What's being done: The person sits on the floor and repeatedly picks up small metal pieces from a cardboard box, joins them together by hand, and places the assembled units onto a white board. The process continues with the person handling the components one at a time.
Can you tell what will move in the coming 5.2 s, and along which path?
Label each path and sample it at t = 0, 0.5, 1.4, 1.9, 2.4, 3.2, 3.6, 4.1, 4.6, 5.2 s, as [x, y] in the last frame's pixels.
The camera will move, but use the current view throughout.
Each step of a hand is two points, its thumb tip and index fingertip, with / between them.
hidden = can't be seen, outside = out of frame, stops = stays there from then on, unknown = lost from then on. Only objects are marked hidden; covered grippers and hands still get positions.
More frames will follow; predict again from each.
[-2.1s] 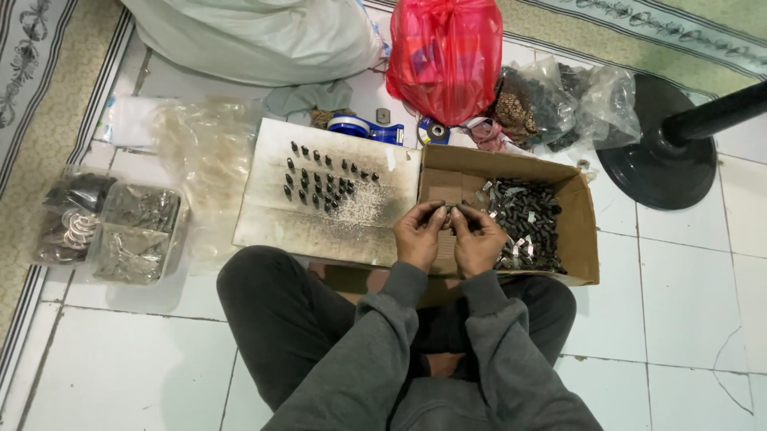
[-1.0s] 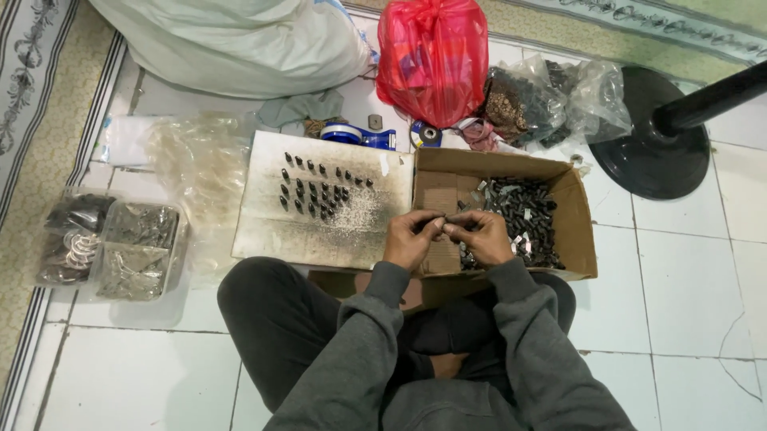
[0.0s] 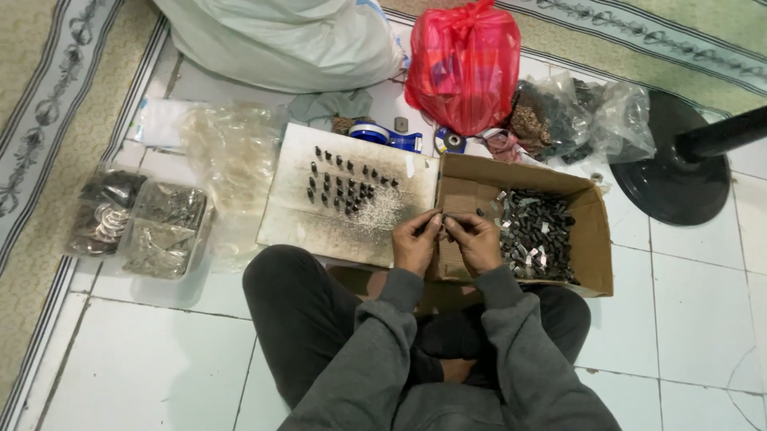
small black metal piece: [442, 214] [384, 212] [369, 205] hidden hidden hidden hidden hidden hidden hidden
left hand: [444, 218]/[441, 211] [379, 230]/[384, 217] [371, 237]/[385, 234] [470, 236]/[473, 233] [491, 243]/[489, 240] [494, 246]/[491, 233] [510, 242]/[506, 225] [518, 254]/[514, 253] [487, 236]/[488, 233] [484, 238]/[483, 238]
right hand: [445, 219]/[447, 216] [390, 215]/[389, 208] [384, 221]/[393, 215] [528, 224]/[537, 215] [525, 235]/[524, 229] [515, 236]/[513, 230] [527, 233]/[524, 230] [532, 240]/[531, 237] [507, 240]/[502, 236] [504, 234]/[506, 230]

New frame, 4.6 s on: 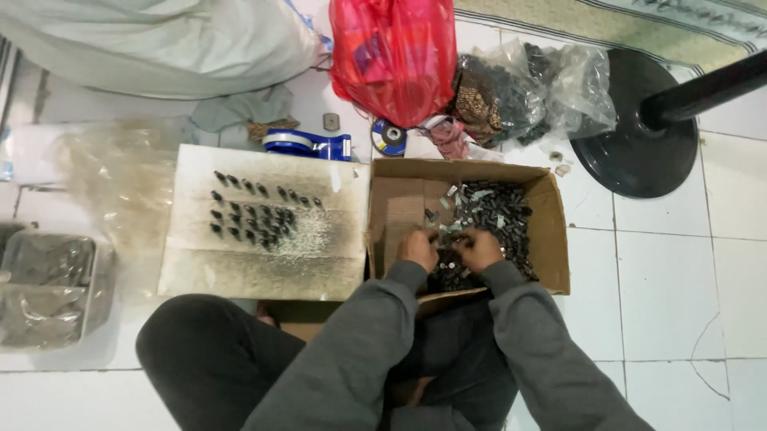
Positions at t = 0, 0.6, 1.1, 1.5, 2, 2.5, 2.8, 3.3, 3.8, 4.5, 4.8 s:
small black metal piece: hidden [448, 243] [443, 239] [431, 239] [383, 243] [353, 246] [350, 246] [293, 251] [280, 245] hidden hidden
small silver metal plate: hidden [434, 249] [430, 242] [419, 234] [377, 244] hidden hidden hidden hidden hidden hidden
left hand: [434, 243]/[437, 237] [430, 247]/[431, 244] [428, 244]/[428, 240] [417, 236]/[419, 234] [368, 243]/[376, 241] [337, 248]/[344, 244] [338, 250]/[346, 247] [287, 271]/[286, 261] [286, 269]/[285, 265] [409, 263]/[408, 255] [442, 253]/[440, 242]
right hand: [459, 242]/[454, 237] [451, 241]/[454, 235] [447, 236]/[447, 236] [434, 241]/[439, 235] [390, 244]/[391, 239] [362, 249]/[361, 241] [355, 249]/[358, 237] [304, 249]/[304, 244] [297, 250]/[300, 244] [476, 231]/[483, 221] [486, 247]/[487, 239]

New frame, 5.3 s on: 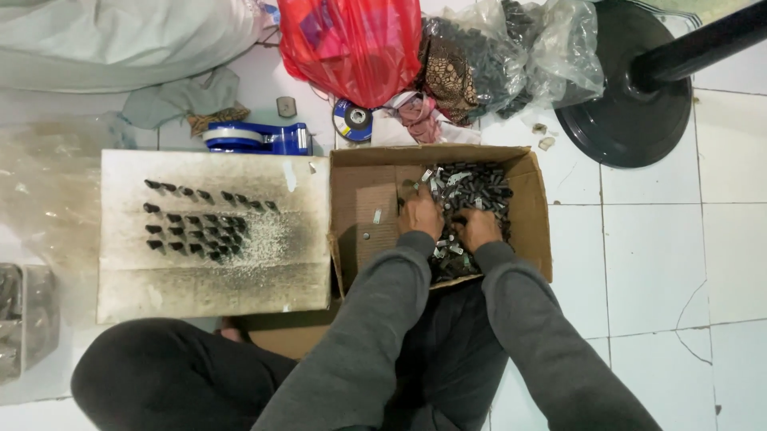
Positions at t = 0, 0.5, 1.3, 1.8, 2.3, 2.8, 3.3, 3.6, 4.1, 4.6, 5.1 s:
small black metal piece: hidden hidden hidden hidden [440, 216] [415, 226] [375, 238] [355, 248] [332, 255] [327, 264] [312, 262]
small silver metal plate: hidden hidden hidden hidden [415, 224] [403, 232] [365, 247] [351, 252] [331, 262] hidden hidden
left hand: [434, 209]/[422, 188] [431, 230]/[427, 214] [401, 201]/[398, 204] [408, 252]/[416, 244] [411, 239]/[416, 227] [406, 240]/[401, 233] [363, 252]/[363, 244] [342, 256]/[344, 249] [323, 264]/[324, 252] [310, 273]/[313, 264] [297, 271]/[302, 259]
right hand: [458, 225]/[456, 216] [461, 220]/[464, 213] [462, 222]/[465, 216] [445, 248]/[448, 241] [446, 223]/[447, 214] [414, 227]/[419, 223] [381, 237]/[381, 230] [359, 248]/[358, 243] [343, 256]/[345, 246] [338, 262]/[339, 256] [321, 261]/[323, 252]

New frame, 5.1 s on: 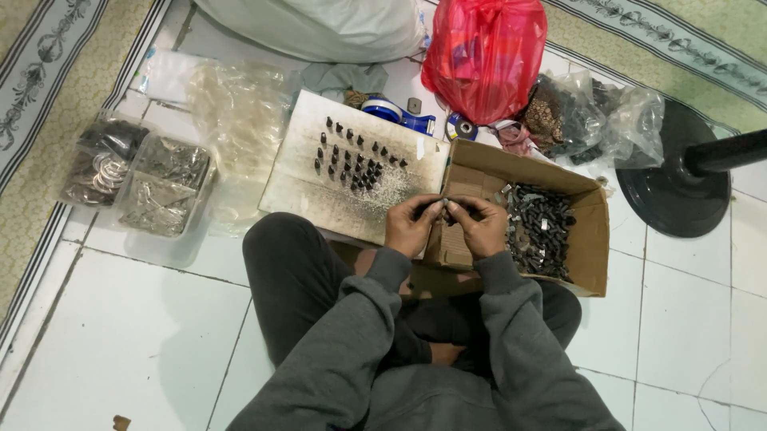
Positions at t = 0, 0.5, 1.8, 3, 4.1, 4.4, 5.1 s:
small black metal piece: [445, 202] [431, 203] [384, 187] hidden hidden hidden hidden
small black metal piece: hidden hidden hidden hidden [539, 229] [543, 227] [523, 213]
left hand: [436, 203]/[440, 196] [424, 207]/[425, 201] [380, 209]/[381, 192] [392, 214]/[390, 200] [498, 251]/[494, 257] [493, 226]/[493, 224] [506, 221]/[505, 212]
right hand: [450, 205]/[452, 199] [433, 209]/[436, 200] [387, 191]/[391, 181] [402, 201]/[409, 194] [537, 231]/[542, 228] [540, 230]/[545, 227] [526, 216]/[527, 211]

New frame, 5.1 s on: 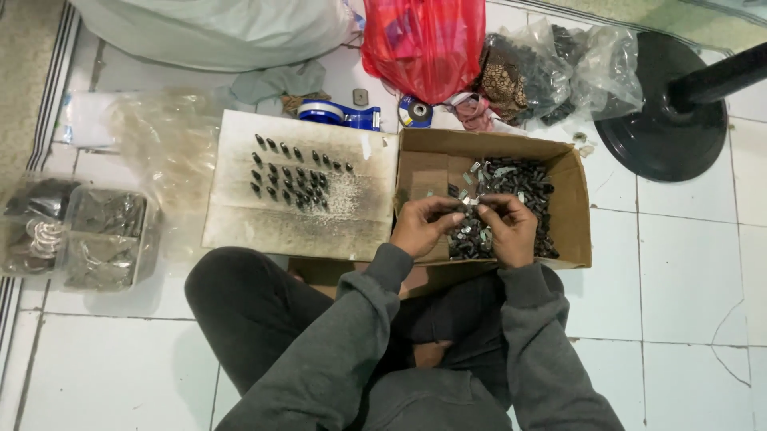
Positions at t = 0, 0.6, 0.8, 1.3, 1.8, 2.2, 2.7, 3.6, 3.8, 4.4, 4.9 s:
small black metal piece: [477, 202] [454, 212] [446, 214] [405, 215] [338, 202] [329, 196] stops
small silver metal plate: [467, 202] [449, 212] [443, 214] hidden hidden hidden hidden hidden hidden hidden hidden
small black metal piece: hidden hidden hidden hidden hidden hidden hidden hidden hidden [494, 196] [416, 202]
small silver metal plate: hidden hidden hidden hidden hidden hidden hidden hidden hidden [459, 186] [400, 201]
left hand: [460, 214]/[460, 202] [446, 220]/[447, 215] [439, 223]/[441, 217] [398, 219]/[398, 215] [339, 231]/[344, 217] [344, 232]/[345, 218] [352, 234]/[350, 223] [459, 222]/[462, 219] [458, 224]/[458, 221] [459, 190]/[457, 186] [398, 206]/[395, 197]
right hand: [482, 204]/[482, 198] [458, 212]/[458, 209] [451, 215]/[451, 214] [413, 217]/[415, 215] [344, 200]/[343, 196] [341, 195]/[335, 192] [349, 200]/[347, 193] [498, 204]/[502, 200] [499, 202]/[502, 199] [491, 203]/[497, 194] [416, 205]/[421, 197]

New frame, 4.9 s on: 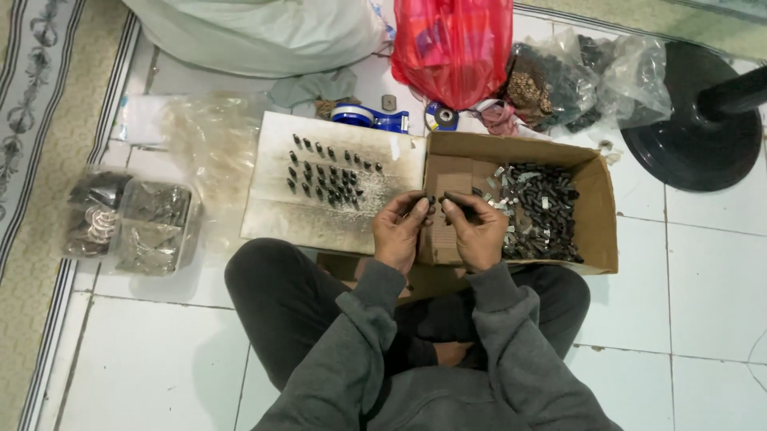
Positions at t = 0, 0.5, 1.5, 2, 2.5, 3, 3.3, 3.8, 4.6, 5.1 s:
small black metal piece: [445, 198] [421, 207] [424, 212] [380, 217] [361, 202] [358, 197] [358, 197] hidden hidden hidden
left hand: [426, 203]/[423, 194] [417, 210]/[412, 199] [422, 212]/[416, 202] [378, 226]/[372, 219] [369, 230]/[372, 232] [367, 232]/[369, 236] [384, 231]/[388, 234] [470, 222]/[470, 215] [491, 199]/[480, 199] [495, 194]/[490, 189]
right hand: [444, 202]/[449, 194] [430, 206]/[435, 201] [430, 219]/[432, 207] [389, 219]/[392, 212] [381, 208]/[384, 200] [379, 214]/[381, 207] [403, 217]/[410, 208] [536, 202]/[538, 196] [491, 205]/[493, 200] [499, 194]/[501, 187]

